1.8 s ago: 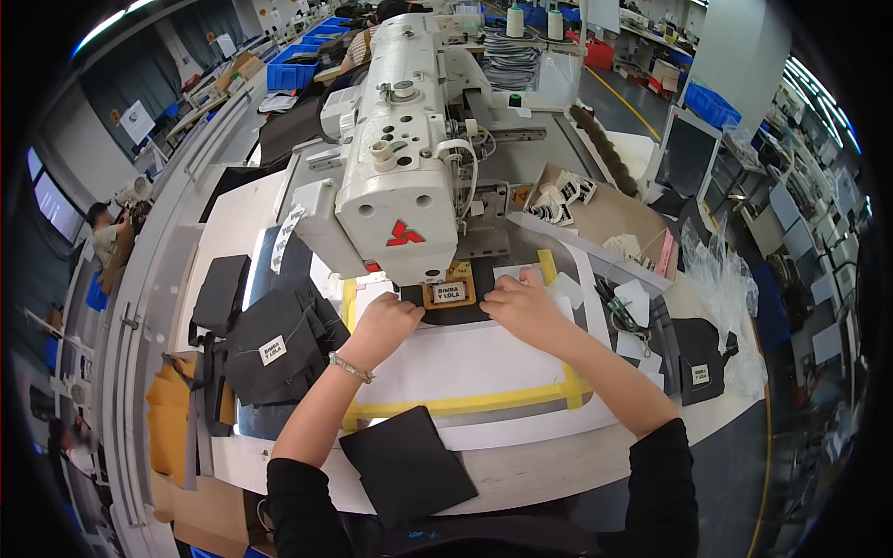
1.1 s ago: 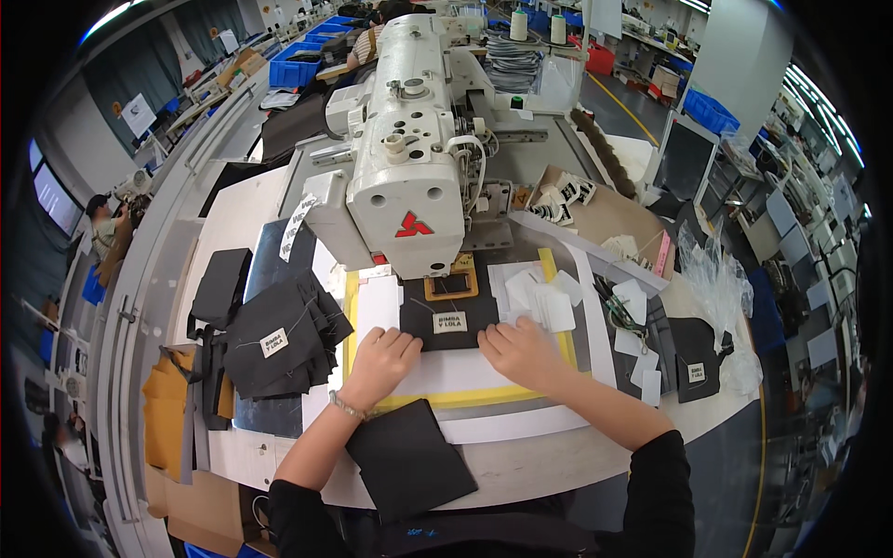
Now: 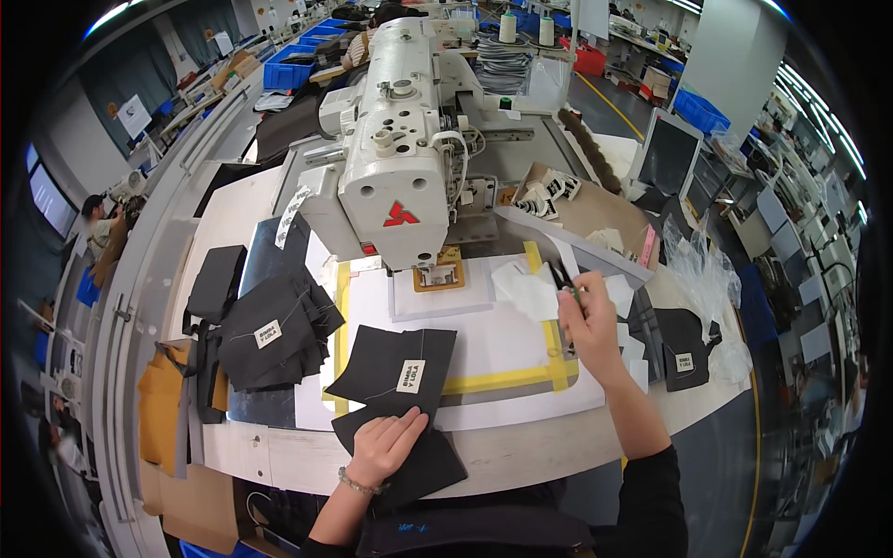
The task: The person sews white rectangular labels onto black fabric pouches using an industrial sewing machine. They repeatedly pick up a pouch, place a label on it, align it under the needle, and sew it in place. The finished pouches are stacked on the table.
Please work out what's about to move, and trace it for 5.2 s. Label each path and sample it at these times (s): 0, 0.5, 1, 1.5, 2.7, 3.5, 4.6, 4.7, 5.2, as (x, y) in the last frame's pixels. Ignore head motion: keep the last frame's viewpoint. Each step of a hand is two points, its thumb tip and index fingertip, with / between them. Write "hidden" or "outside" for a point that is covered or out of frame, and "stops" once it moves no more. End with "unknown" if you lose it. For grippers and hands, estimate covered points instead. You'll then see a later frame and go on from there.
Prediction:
black fabric pouch with sewn label: (396, 368) (385, 367) (373, 365) (297, 278) (261, 323) (254, 323) (250, 309) (261, 314) (273, 330)
green-handled thread snips: (567, 286) (446, 309) (446, 303) (565, 307) (601, 321) (600, 322) (599, 320) (598, 318) hidden
left hand: (413, 427)/(419, 414) (403, 421)/(411, 408) (340, 377)/(342, 369) (255, 298)/(250, 291) (274, 344)/(268, 329) (265, 339)/(262, 332) (263, 320)/(263, 315) (276, 347)/(276, 337) (389, 362)/(390, 341)
right hand: (557, 298)/(562, 296) (445, 319)/(435, 296) (449, 310)/(443, 299) (558, 317)/(560, 294) (595, 326)/(601, 306) (594, 325)/(598, 307) (599, 326)/(601, 308) (597, 323)/(599, 305) (561, 293)/(567, 285)

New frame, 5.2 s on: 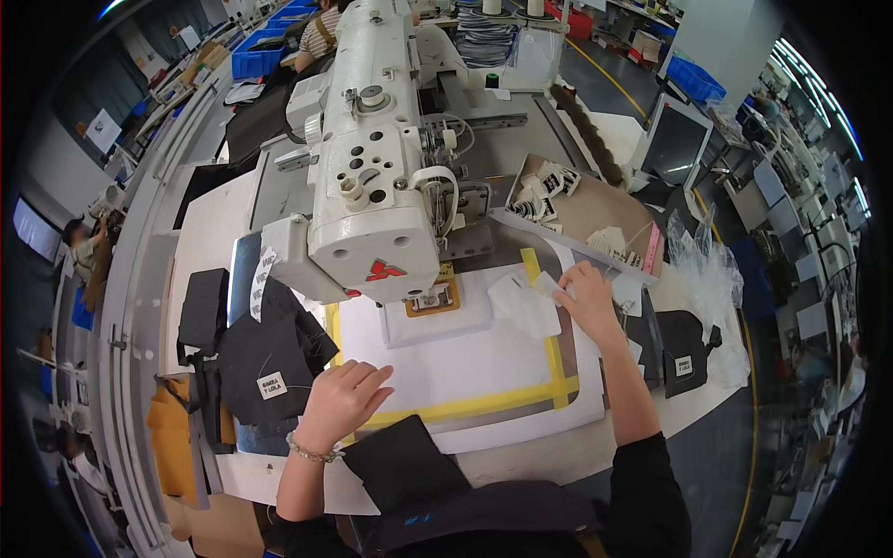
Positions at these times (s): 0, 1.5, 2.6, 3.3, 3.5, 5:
white backing sheet: (548, 287) (442, 331) (435, 311) (432, 310) hidden (430, 303)
left hand: (386, 393)/(385, 374) (441, 374)/(448, 339) (447, 363)/(430, 314) (457, 379)/(449, 328) (467, 357)/(450, 300) (394, 468)/(383, 435)
right hand: (558, 298)/(564, 288) (457, 364)/(454, 334) (462, 352)/(451, 320) (459, 352)/(450, 322) stops

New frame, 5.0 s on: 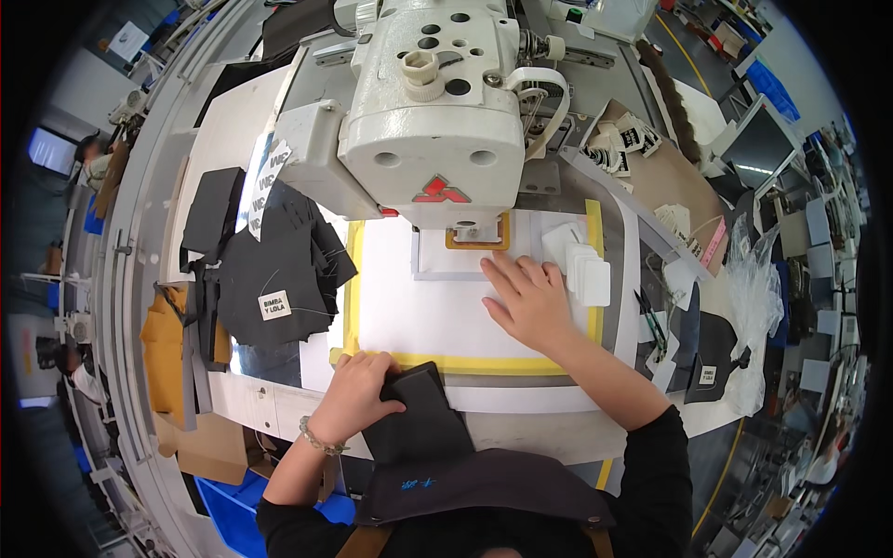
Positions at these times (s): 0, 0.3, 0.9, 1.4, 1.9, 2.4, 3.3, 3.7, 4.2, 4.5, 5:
stack of plain black fabric pieces: (417, 417) (419, 422) (422, 434) (461, 365) stops
single black fabric pouch piece: hidden hidden hidden hidden hidden hidden (529, 319) (547, 302) (544, 272) (516, 253) (484, 246)
left hand: (397, 410)/(392, 373) (403, 410)/(396, 384) (386, 411)/(397, 400) (471, 331)/(489, 306) (474, 319)/(475, 311) (470, 319)/(472, 315) (485, 387)/(501, 373) (479, 355)/(503, 341) (487, 324)/(511, 309) (462, 303)/(485, 287) (447, 284)/(463, 264)
right hand: (490, 302)/(491, 265) (491, 300)/(492, 263) (492, 296)/(492, 261) (516, 273)/(515, 263) (551, 255)/(554, 238) (565, 256)/(569, 237) (557, 344)/(570, 290) (574, 332)/(594, 278) (575, 296)/(590, 241) (548, 279)/(574, 211) (525, 279)/(519, 256)

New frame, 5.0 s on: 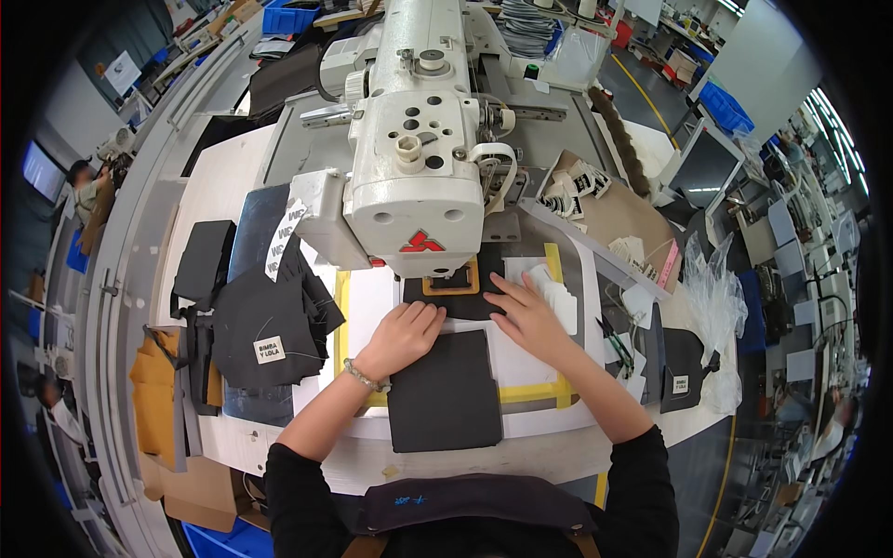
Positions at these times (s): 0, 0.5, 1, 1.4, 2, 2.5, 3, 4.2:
left hand: (425, 329)/(438, 310) (418, 330)/(408, 309) (418, 328)/(404, 304) (411, 329)/(403, 317) (409, 329)/(403, 323) (409, 328)/(403, 324) (413, 334)/(417, 318) (404, 333)/(408, 320)
right hand: (495, 319)/(488, 299) (492, 316)/(492, 295) (495, 323)/(493, 305) (497, 324)/(495, 312) (499, 322)/(499, 311) (500, 314)/(493, 288) (495, 332)/(489, 308) (534, 263)/(536, 255)

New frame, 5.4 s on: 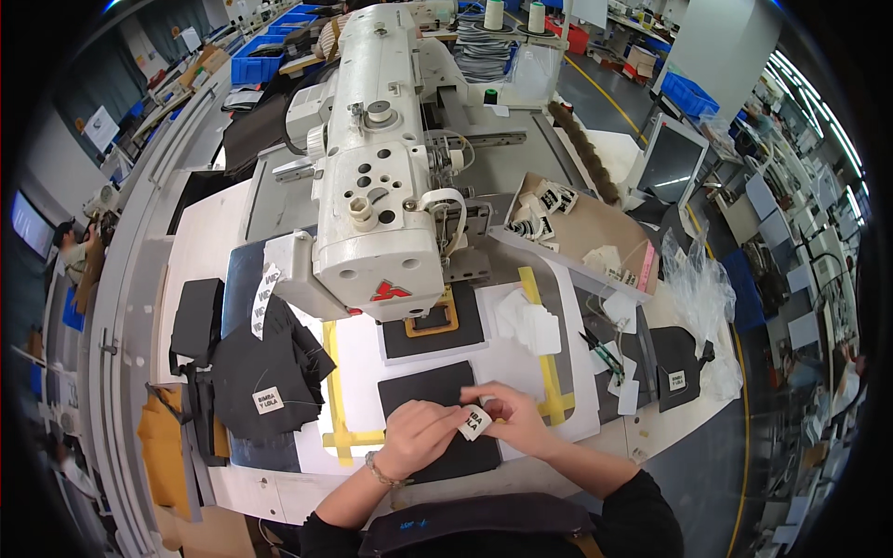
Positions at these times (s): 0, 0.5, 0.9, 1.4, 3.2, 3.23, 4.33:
white BIMBA Y LOLA label: (474, 421) (449, 428) (444, 425) (439, 410) hidden hidden (425, 323)
left hand: (454, 427)/(464, 413) (446, 444)/(448, 424) (443, 445)/(439, 411) (438, 417)/(434, 410) (435, 360)/(430, 324) (435, 359)/(430, 324) (423, 355)/(397, 315)
right hand: (471, 430)/(466, 399) (462, 445)/(460, 419) (464, 444)/(463, 415) (453, 427)/(450, 406) (448, 353)/(442, 332) (448, 354)/(439, 333) (451, 353)/(434, 323)

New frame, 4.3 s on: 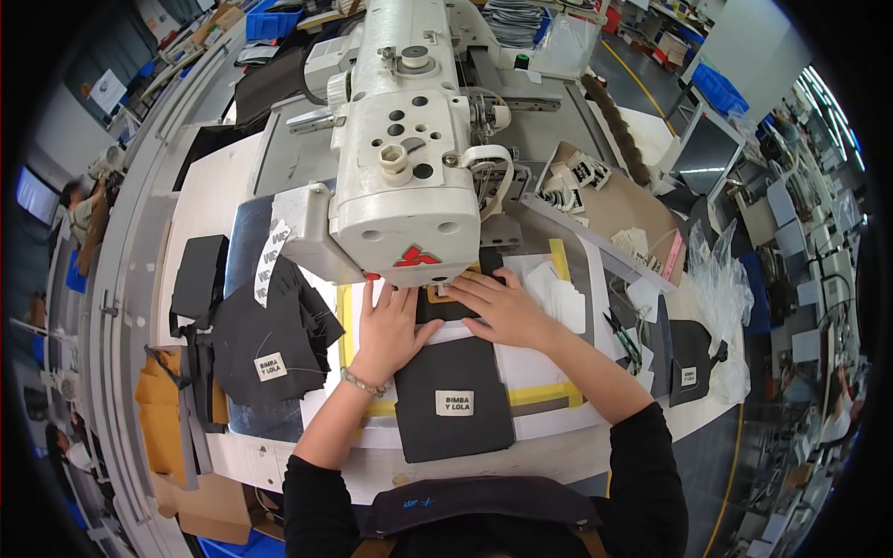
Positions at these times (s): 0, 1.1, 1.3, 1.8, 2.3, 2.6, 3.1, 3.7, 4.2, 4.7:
white BIMBA Y LOLA label: (444, 290) hidden hidden hidden (425, 291) (425, 291) (425, 291) (425, 291) hidden hidden
left hand: (438, 323)/(412, 279) (414, 303)/(409, 278) (414, 296)/(409, 275) (407, 295)/(404, 281) (381, 308)/(387, 283) (404, 318)/(414, 297) (413, 308)/(437, 292) (411, 309)/(415, 296) (420, 308)/(434, 293) (421, 309)/(435, 292)
right hand: (467, 323)/(452, 290) (463, 309)/(449, 279) (463, 303)/(451, 274) (469, 303)/(458, 279) (454, 330)/(440, 305) (453, 329)/(445, 311) (455, 323)/(451, 305) stops

